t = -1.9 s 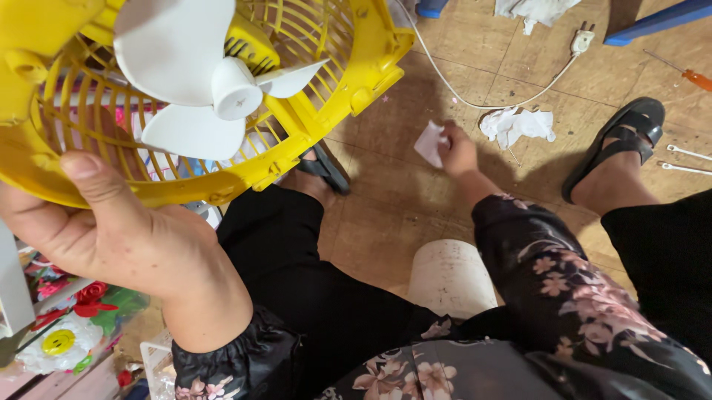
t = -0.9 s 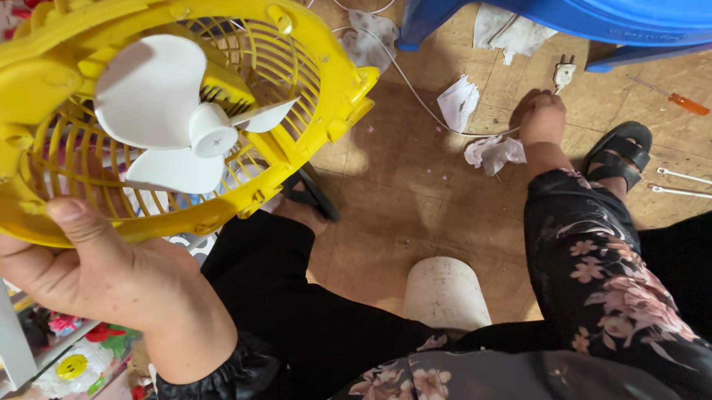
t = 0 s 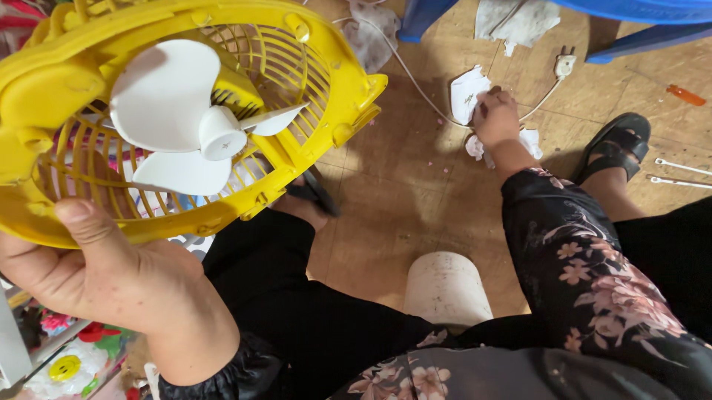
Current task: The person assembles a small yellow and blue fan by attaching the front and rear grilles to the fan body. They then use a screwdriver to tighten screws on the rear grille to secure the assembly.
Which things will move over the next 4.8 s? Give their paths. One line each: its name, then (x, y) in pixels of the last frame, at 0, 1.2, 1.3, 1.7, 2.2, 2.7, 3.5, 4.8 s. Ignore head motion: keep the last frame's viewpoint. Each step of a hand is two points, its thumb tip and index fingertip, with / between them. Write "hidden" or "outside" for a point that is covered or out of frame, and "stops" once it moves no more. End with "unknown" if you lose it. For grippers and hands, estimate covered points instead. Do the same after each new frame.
yellow fan body with white blades: (195, 119) (181, 110) (181, 113) (196, 115) (263, 147) (219, 212) (160, 151) hidden
yellow and blue front grille with cartoon eyes: hidden hidden hidden hidden hidden hidden (634, 12) outside
crumpled white tissue: (468, 93) (471, 47) (477, 42) (471, 40) (469, 84) (483, 157) (441, 171) (491, 332)
left hand: (75, 210)/(42, 206) (66, 192)/(67, 169) (70, 194)/(82, 174) (85, 192)/(95, 167) (108, 205)/(80, 176) (65, 274)/(46, 265) (44, 188)/outside unknown
right hand: (478, 110)/(479, 100) (474, 70)/(470, 45) (479, 54)/(480, 38) (471, 41)/(478, 43) (478, 94)/(470, 84) (493, 176)/(481, 162) (450, 184)/(449, 158) outside

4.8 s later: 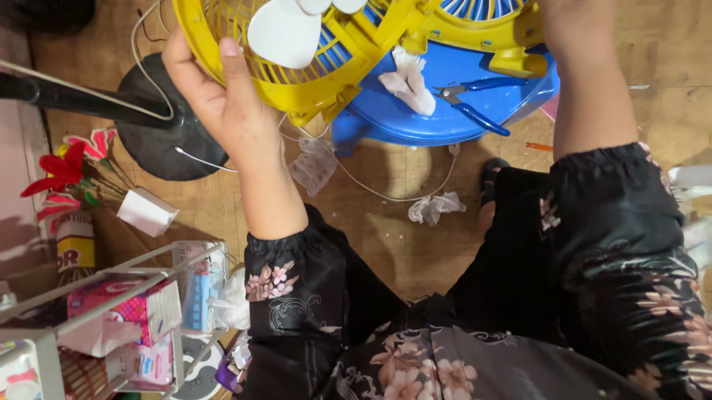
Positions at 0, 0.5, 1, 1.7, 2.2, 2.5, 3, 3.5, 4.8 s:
yellow fan body with white blades: (303, 33) (289, 60) (292, 63) (281, 36) (276, 43) (287, 29) (322, 7) outside outside
yellow and blue front grille with cartoon eyes: (481, 17) outside outside stops
crumpled white tissue: (408, 82) (408, 82) (408, 82) (408, 82) (408, 82) (408, 82) (408, 82) (408, 82) (394, 72)
left hand: (228, 45)/(201, 29) (217, 54)/(200, 41) (233, 60)/(195, 33) (267, 48)/(240, 13) (281, 38)/outside (290, 39)/outside (261, 47)/(193, 3) (230, 43)/outside (254, 55)/outside

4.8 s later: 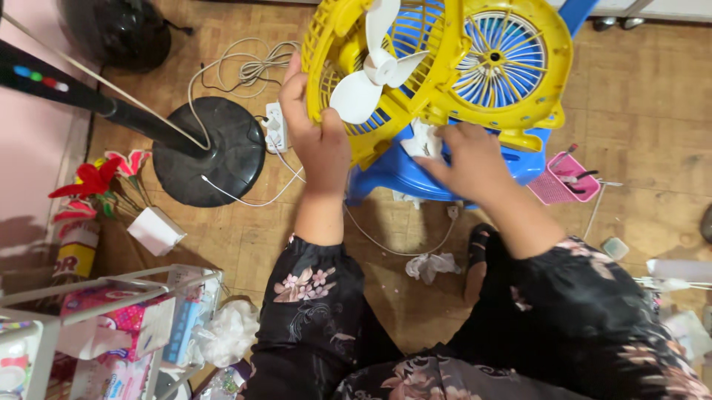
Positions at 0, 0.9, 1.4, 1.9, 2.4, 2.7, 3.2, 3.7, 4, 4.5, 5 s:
yellow fan body with white blades: (376, 72) (380, 89) (386, 81) (397, 70) (403, 108) (392, 104) (391, 99) (386, 84) (365, 76) (340, 42) (381, 95)
yellow and blue front grille with cartoon eyes: (497, 61) (497, 61) (497, 61) (497, 61) (497, 61) (497, 61) (497, 61) (497, 61) (486, 58) (618, 45) (465, 55)
crumpled white tissue: (423, 140) (457, 178) (427, 216) (432, 220) (437, 223) stops
blue-handled cutting pliers: (473, 161) (473, 161) (473, 161) (473, 161) (489, 164) (465, 195) (409, 228) stops
left hand: (324, 111)/(310, 73) (336, 115)/(321, 80) (352, 106)/(326, 76) (362, 112)/(348, 74) (372, 121)/(355, 85) (363, 121)/(345, 87) (360, 122)/(338, 90) (354, 120)/(321, 84) (323, 115)/(286, 84) (298, 105)/(279, 83) (353, 117)/(339, 91)
right hand: (425, 160)/(438, 135) (470, 198)/(471, 188) (434, 226)/(431, 210) (416, 234)/(408, 216) (476, 191)/(496, 141) (457, 209)/(472, 184) (412, 242)/(418, 217) (504, 156)/(515, 151) (538, 92)/(541, 95) outside (441, 160)/(451, 152)

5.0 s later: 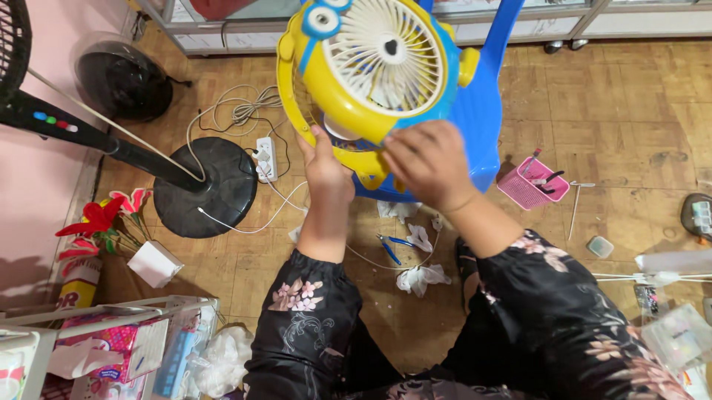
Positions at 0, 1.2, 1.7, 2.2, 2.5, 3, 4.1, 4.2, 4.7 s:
yellow fan body with white blades: (339, 111) (335, 110) (333, 112) (342, 108) (356, 103) (393, 124) (394, 111) (393, 111) (404, 107)
yellow and blue front grille with cartoon eyes: (384, 61) (362, 73) (350, 76) (363, 68) (382, 72) (425, 99) (419, 87) (418, 85) (409, 89)
orange-handled screwdriver: (514, 228) (514, 228) (514, 228) (515, 203) (516, 182) (520, 129) (524, 136) (522, 136) (514, 150)
left hand: (315, 130)/(305, 112) (310, 118)/(326, 110) (312, 123)/(327, 115) (327, 128)/(330, 118) (345, 139)/(332, 119) (361, 139)/(343, 123) (345, 148)/(346, 126) (342, 145)/(346, 126) (341, 142)/(347, 125)
right hand: (386, 152)/(388, 140) (587, 154)/(591, 154) (509, 195)/(510, 189) (500, 218)/(511, 213) (537, 166)/(533, 172) (490, 113)/(503, 97) (514, 103)/(509, 113) (514, 103)/(508, 115) (500, 110)/(493, 122)

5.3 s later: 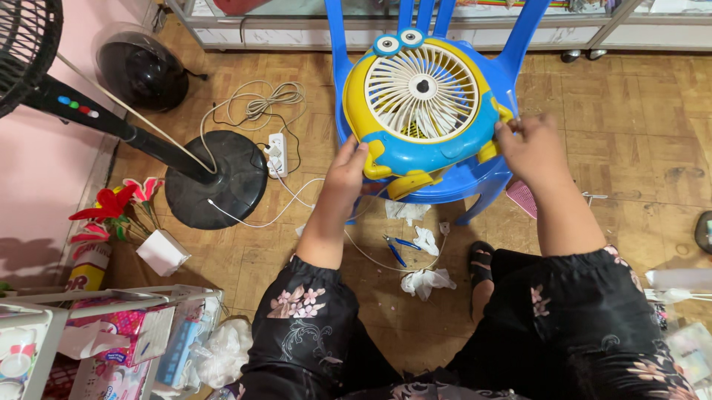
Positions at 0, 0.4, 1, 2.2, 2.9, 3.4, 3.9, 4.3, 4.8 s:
yellow fan body with white blades: (421, 114) (424, 110) (363, 42) (410, 83) (413, 80) (415, 77) (416, 76) (414, 74) (425, 77)
yellow and blue front grille with cartoon eyes: (423, 100) (424, 93) (412, 89) (449, 109) (445, 113) (447, 113) (447, 111) (447, 110) (436, 123)
orange-handled screwdriver: (522, 157) (522, 154) hidden (494, 136) (525, 101) (524, 100) (524, 98) (523, 100) (536, 122)
left hand: (363, 146)/(366, 131) (355, 126)/(356, 113) (354, 164)/(294, 90) (378, 138)/(377, 126) (401, 137)/(370, 106) (412, 137)/(378, 105) (412, 137)/(378, 106) (400, 132)/(376, 108) (391, 138)/(366, 104)
right hand: (500, 125)/(515, 126) (503, 104)/(495, 106) (435, 123)/(453, 78) (483, 108)/(500, 68) (493, 103)/(510, 72) (497, 94)/(504, 74) (494, 93)/(504, 70) (503, 88)/(500, 72) (502, 119)/(508, 88)

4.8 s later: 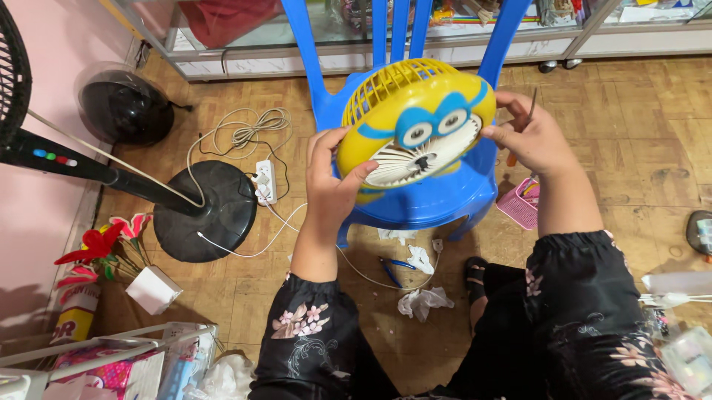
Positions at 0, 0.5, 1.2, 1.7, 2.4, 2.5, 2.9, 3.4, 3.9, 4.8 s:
yellow fan body with white blades: (406, 98) (417, 140) (419, 137) (412, 137) (408, 148) (409, 142) (404, 140) (399, 133) (406, 131) (410, 127)
yellow and blue front grille with cartoon eyes: (421, 142) (418, 197) (417, 196) (411, 195) hidden hidden hidden hidden hidden hidden
orange-handled screwdriver: (521, 136) hidden hidden (475, 225) (494, 203) hidden hidden hidden hidden (448, 287)
left hand: (376, 163)/(347, 131) (369, 191)/(374, 183) (359, 191)/(363, 178) (374, 178)/(360, 173) (411, 212)/(376, 160) (412, 207)/(375, 154) (412, 198)/(370, 144) (407, 194)/(364, 138) (409, 193)/(369, 138) (415, 191)/(374, 140)
right hand: (486, 133)/(490, 101) (484, 164)/(480, 145) (478, 175)/(487, 175) (444, 185)/(479, 152) (453, 197)/(474, 154) (459, 188)/(474, 165) (428, 261)/(424, 252) (423, 254)/(422, 248) (423, 254)/(426, 240) (420, 269)/(424, 262)

